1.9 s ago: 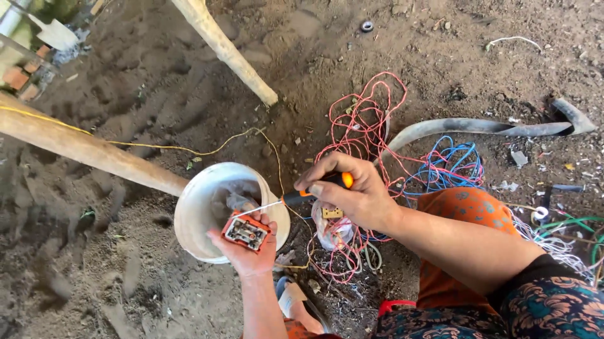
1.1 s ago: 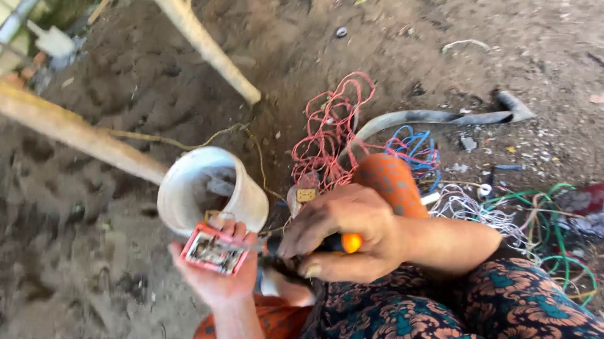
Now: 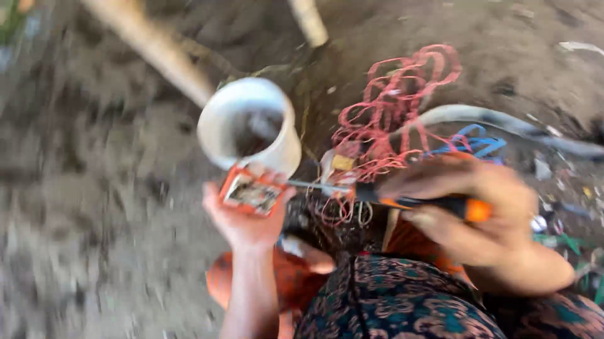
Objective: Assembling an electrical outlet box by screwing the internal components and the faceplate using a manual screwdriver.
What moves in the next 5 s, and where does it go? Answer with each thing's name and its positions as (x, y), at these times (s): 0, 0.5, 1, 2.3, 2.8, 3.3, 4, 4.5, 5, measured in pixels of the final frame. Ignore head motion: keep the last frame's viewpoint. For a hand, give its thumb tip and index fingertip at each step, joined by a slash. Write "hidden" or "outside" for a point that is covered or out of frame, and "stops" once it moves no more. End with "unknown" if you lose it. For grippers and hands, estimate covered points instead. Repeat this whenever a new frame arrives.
orange electrical outlet box: (253, 192) (214, 206) (188, 213) (202, 215) (191, 217) (205, 216) (223, 147) (228, 124) (233, 127)
black and orange screwdriver: (382, 195) (305, 219) (284, 237) (285, 231) (294, 233) (291, 241) (270, 81) (300, 86) (303, 101)
thin yellow wire: (283, 68) (231, 97) (195, 111) (205, 113) (197, 121) (218, 110) (235, 66) (234, 47) (237, 45)
left hand: (213, 180)/(243, 175) (167, 206)/(222, 180) (140, 217)/(190, 196) (158, 214)/(200, 188) (146, 221)/(186, 191) (160, 216)/(212, 190) (192, 141)/(223, 128) (206, 119)/(232, 105) (205, 119)/(239, 111)
right hand: (413, 214)/(406, 197) (341, 241)/(333, 230) (319, 267)/(311, 256) (320, 258)/(308, 250) (335, 273)/(322, 254) (333, 268)/(316, 258) (292, 71)/(291, 54) (324, 75)/(320, 67) (330, 87)/(327, 81)

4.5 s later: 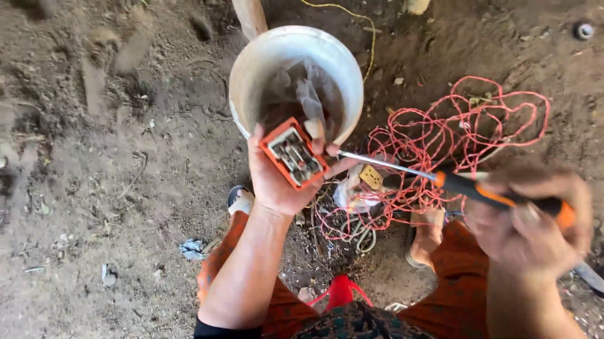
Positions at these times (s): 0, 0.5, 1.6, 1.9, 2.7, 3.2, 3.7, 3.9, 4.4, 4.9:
orange electrical outlet box: (294, 154) (301, 167) (289, 156) (287, 164) (287, 172) (304, 159) (316, 144) (336, 150) (368, 149) (386, 153)
black and orange screwdriver: (453, 183) (445, 209) (426, 208) (419, 214) (431, 218) (450, 213) (451, 194) (437, 190) (406, 177) (419, 181)
thin yellow wire: (373, 33) (381, 33) (369, 61) (357, 68) (358, 67) (378, 70) (382, 65) (394, 69) (409, 61) (416, 82)
left hand: (260, 127)/(314, 127) (263, 132)/(321, 143) (237, 140)/(303, 123) (241, 138)/(313, 130) (275, 149)/(308, 147) (285, 153)/(309, 126) (293, 136)/(296, 123) (320, 142)/(329, 120) (353, 148)/(369, 144) (350, 154)/(340, 109)
right hand: (521, 213)/(519, 190) (522, 241)/(518, 221) (494, 252)/(481, 237) (487, 259)/(480, 241) (497, 263)/(474, 240) (518, 265)/(492, 233) (489, 196)/(472, 183) (412, 180)/(411, 156) (366, 177)/(402, 134) (379, 177)/(415, 135)

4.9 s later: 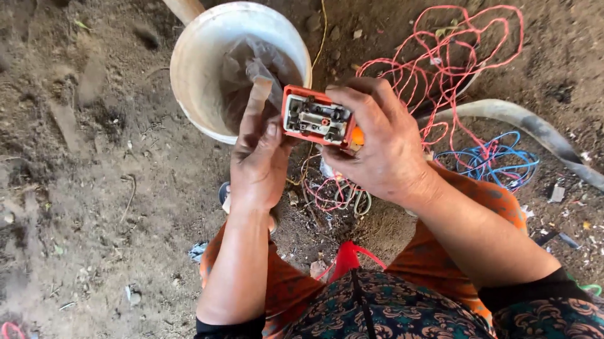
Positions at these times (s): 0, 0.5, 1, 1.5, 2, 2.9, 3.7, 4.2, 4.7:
orange electrical outlet box: (317, 118) (317, 117) (322, 107) (311, 140) (312, 144) (282, 111) (302, 116) (311, 123) (304, 126)
black and orange screwdriver: (358, 137) (362, 133) (374, 142) (363, 152) (363, 157) (467, 120) (439, 163) (440, 163) (436, 166)
thin yellow wire: (324, 33) (335, 28) (322, 36) (324, 35) (324, 42) (314, 46) (323, 38) (325, 38) (319, 40)
left hand: (276, 129)/(263, 84) (272, 140)/(250, 89) (279, 137)/(271, 101) (256, 140)/(284, 107) (261, 134)/(297, 118) (238, 123)/(266, 106) (257, 144)/(273, 112) (269, 151)/(287, 118) (261, 152)/(277, 120)
right hand: (322, 144)/(334, 90) (320, 147)/(338, 93) (343, 125)/(327, 100) (319, 166)/(322, 110) (319, 166)/(321, 116) (558, 93)/(551, 110) (521, 222)/(513, 222) (579, 192)/(519, 160) (520, 214)/(511, 220)

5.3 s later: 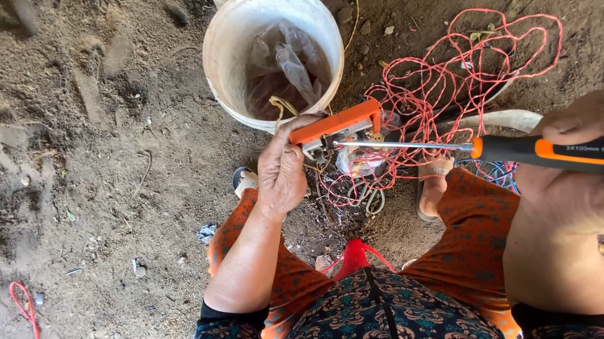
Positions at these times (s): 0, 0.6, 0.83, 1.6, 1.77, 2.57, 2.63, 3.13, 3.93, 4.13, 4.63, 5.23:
orange electrical outlet box: (335, 129) (317, 124) (315, 112) (321, 111) (326, 115) (333, 136) (336, 141) (336, 163) (339, 157) (341, 155) (341, 130) (357, 106)
black and orange screwdriver: (489, 148) (468, 160) (440, 172) (440, 168) (436, 166) (448, 181) (445, 182) (460, 178) (463, 182) (461, 182) (518, 121) (393, 121)
thin yellow wire: (357, 21) (346, 30) (345, 32) (348, 28) (350, 28) (334, 43) (334, 47) (328, 59) (331, 58) (332, 58) (343, 44) (382, 20)
left hand: (292, 152)/(300, 124) (271, 123)/(303, 121) (271, 118)/(300, 111) (278, 119)/(308, 112) (282, 119)/(311, 113) (292, 117)/(321, 129) (298, 119)/(322, 132) (316, 133)/(328, 157) (319, 126)/(329, 149) (320, 124)/(334, 148) (303, 107)/(331, 123) (310, 115)/(319, 107)
right hand: outside/(547, 140) (573, 201)/(541, 163) (542, 198)/(491, 171) (561, 204)/(497, 188) (592, 218)/(515, 164) (572, 235)/(507, 201) (558, 252)/(519, 222) (564, 197)/(513, 170) (578, 222)/(515, 180) (572, 231)/(522, 187) (545, 119)/(500, 132) (362, 128)/(378, 99)

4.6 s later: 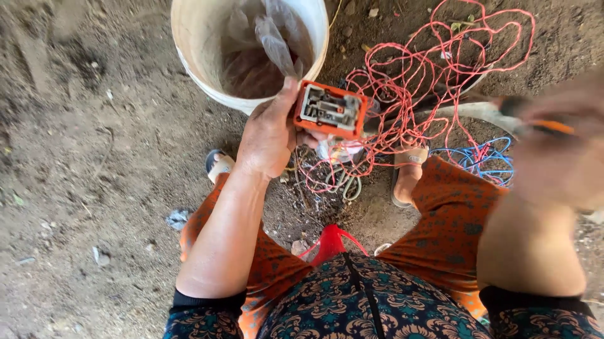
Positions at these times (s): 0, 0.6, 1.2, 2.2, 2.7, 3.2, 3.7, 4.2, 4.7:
orange electrical outlet box: (330, 110) (348, 85) (348, 79) (356, 100) (346, 101) (345, 97) (347, 114) (348, 130) (338, 101)
black and orange screwdriver: (510, 108) (384, 103) (386, 138) (391, 131) (380, 128) (383, 123) (392, 132) (409, 152) hidden
thin yellow wire: (337, 13) outside outside outside outside outside outside outside outside
left hand: (291, 82)/(319, 102) (297, 93)/(307, 85) (333, 102)/(287, 41) (351, 130)/(291, 28) (331, 118)/(288, 35) (300, 115)/(277, 45) (307, 123)/(277, 60) (312, 124)/(263, 70) (314, 122)/(271, 80)
right hand: (538, 106)/(489, 119) (352, 109)/(370, 79) (362, 83)/(355, 95) (343, 130)/(386, 77) (337, 133)/(374, 76) (340, 127)/(369, 70) (344, 148)/(368, 88) (342, 167)/(384, 92) (356, 114)/(338, 101)

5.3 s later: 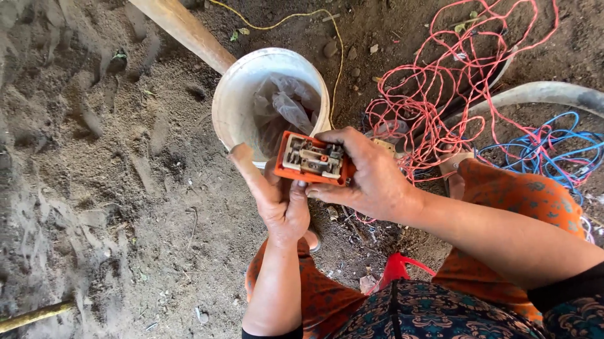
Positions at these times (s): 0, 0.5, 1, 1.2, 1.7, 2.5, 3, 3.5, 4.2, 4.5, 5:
orange electrical outlet box: (312, 159) (314, 164) (316, 166) (317, 167) (317, 164) (331, 168) (329, 163) stops
black and orange screwdriver: hidden (355, 174) (357, 173) (357, 171) (357, 165) (382, 172) hidden hidden hidden (372, 180) hidden
thin yellow wire: (342, 47) (344, 48) (349, 47) (348, 48) (348, 54) (353, 54) (356, 54) (353, 57) (350, 57) stops
left hand: (297, 172)/(230, 146) (299, 179)/(232, 154) (308, 181)/(260, 139) (307, 185)/(286, 146) (311, 185)/(261, 139) (322, 190)/(281, 132) (330, 187)/(285, 127) (327, 194)/(283, 131) (327, 190)/(284, 130) (331, 190)/(283, 131) (328, 186)/(286, 127)
right hand: (314, 181)/(324, 136) (315, 189)/(328, 138) (316, 195)/(325, 139) (322, 195)/(324, 142) (326, 183)/(325, 144) (343, 171)/(338, 164) (338, 167)/(338, 164) (345, 167)/(352, 170) (334, 177)/(339, 166) (348, 178)/(357, 177) (341, 184)/(342, 168)

